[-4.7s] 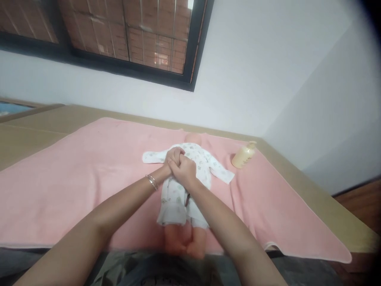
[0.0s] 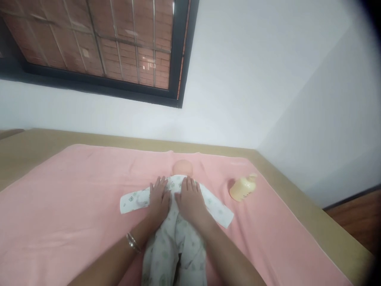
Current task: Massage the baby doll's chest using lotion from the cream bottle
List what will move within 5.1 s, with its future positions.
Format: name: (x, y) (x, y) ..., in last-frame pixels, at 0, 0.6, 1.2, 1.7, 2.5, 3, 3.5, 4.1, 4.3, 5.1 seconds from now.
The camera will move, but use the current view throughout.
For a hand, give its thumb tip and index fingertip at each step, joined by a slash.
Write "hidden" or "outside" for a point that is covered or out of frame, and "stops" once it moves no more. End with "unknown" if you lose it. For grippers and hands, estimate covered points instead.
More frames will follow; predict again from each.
right hand: (177, 194)/(182, 180) (171, 200)/(171, 184) (172, 197)/(174, 182) (174, 195)/(175, 180) (178, 196)/(183, 180) (177, 191)/(183, 177) (179, 187)/(178, 178) (178, 191)/(184, 177) (174, 193)/(174, 180) (181, 186)/(184, 178)

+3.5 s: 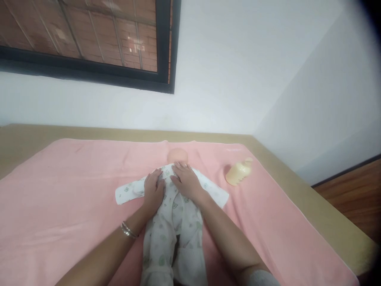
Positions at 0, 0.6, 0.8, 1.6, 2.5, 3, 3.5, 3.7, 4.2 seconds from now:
right hand: (172, 177)/(171, 168) (172, 180)/(178, 166) (168, 183)/(168, 170) (175, 175)/(178, 167) (175, 169)/(179, 176) (177, 167)/(180, 175) (176, 166)/(179, 174) (179, 164)/(181, 173) (178, 163)/(180, 173)

